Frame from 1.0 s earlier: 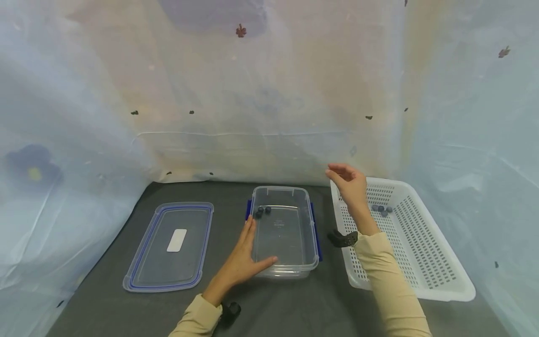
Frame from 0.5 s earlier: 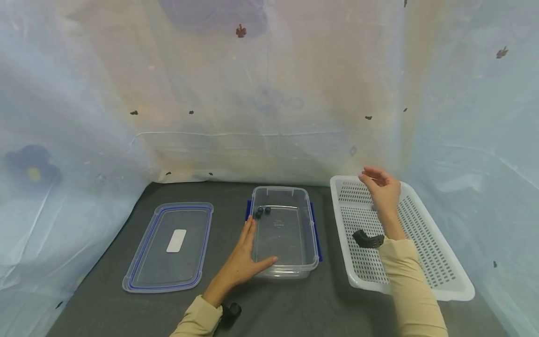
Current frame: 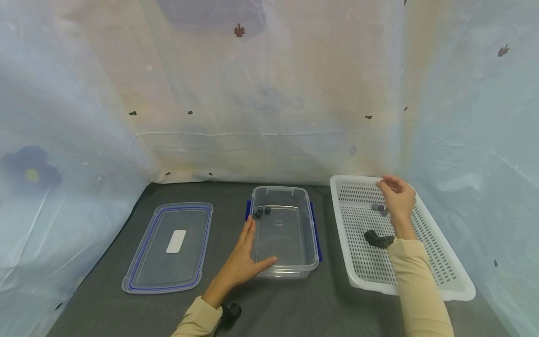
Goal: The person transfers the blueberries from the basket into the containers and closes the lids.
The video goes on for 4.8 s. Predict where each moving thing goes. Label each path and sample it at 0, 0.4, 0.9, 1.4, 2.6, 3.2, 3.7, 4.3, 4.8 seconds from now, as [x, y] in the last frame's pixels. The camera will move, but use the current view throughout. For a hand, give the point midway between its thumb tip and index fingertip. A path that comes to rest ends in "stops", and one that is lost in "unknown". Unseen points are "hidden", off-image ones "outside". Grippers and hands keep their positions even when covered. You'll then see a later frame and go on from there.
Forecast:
blueberry: [384, 213] [384, 213] [384, 213] hidden [384, 213] [383, 195] [379, 184] [363, 172] [339, 166]
right hand: [379, 179] [387, 189] [388, 203] [386, 213] [384, 216] [382, 196] [379, 183] [362, 172] [337, 167]

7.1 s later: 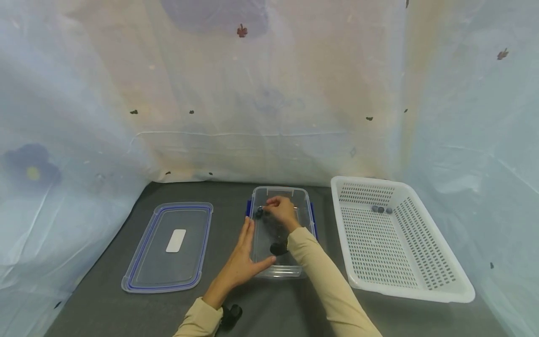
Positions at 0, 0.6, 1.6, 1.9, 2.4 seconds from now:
right hand: [262, 207] [262, 213] [266, 189] [283, 177] [324, 169]

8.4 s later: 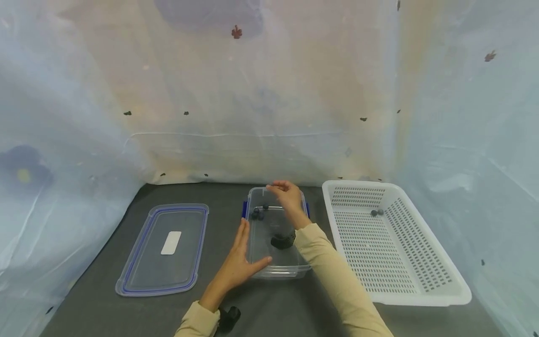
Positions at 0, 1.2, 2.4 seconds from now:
blueberry: [269, 186] [270, 211] [270, 213]
right hand: [266, 185] [267, 211] [265, 188]

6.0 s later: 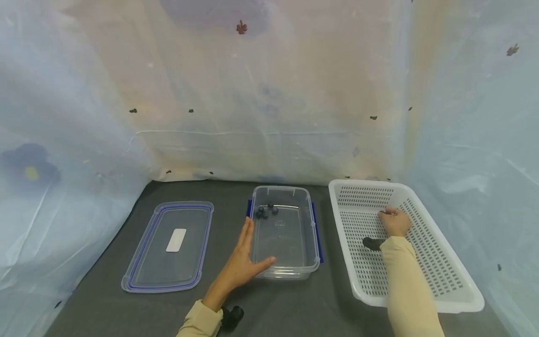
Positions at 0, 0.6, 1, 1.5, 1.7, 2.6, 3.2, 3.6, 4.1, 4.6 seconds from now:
dark blueberry: [382, 213] [381, 213] [381, 211] [381, 195] [380, 191] [365, 181] [340, 177] [316, 178] [284, 183] [272, 191]
right hand: [383, 214] [381, 217] [381, 216] [381, 200] [380, 195] [363, 183] [337, 180] [312, 182] [282, 186] [269, 194]

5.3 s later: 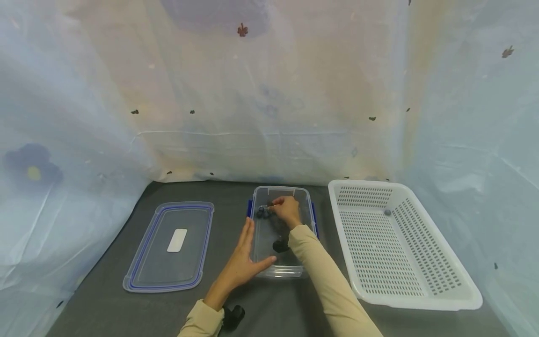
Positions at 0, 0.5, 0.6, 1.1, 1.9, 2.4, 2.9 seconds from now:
right hand: [267, 207] [267, 209] [267, 210] [267, 210] [265, 192] [277, 180] [305, 175]

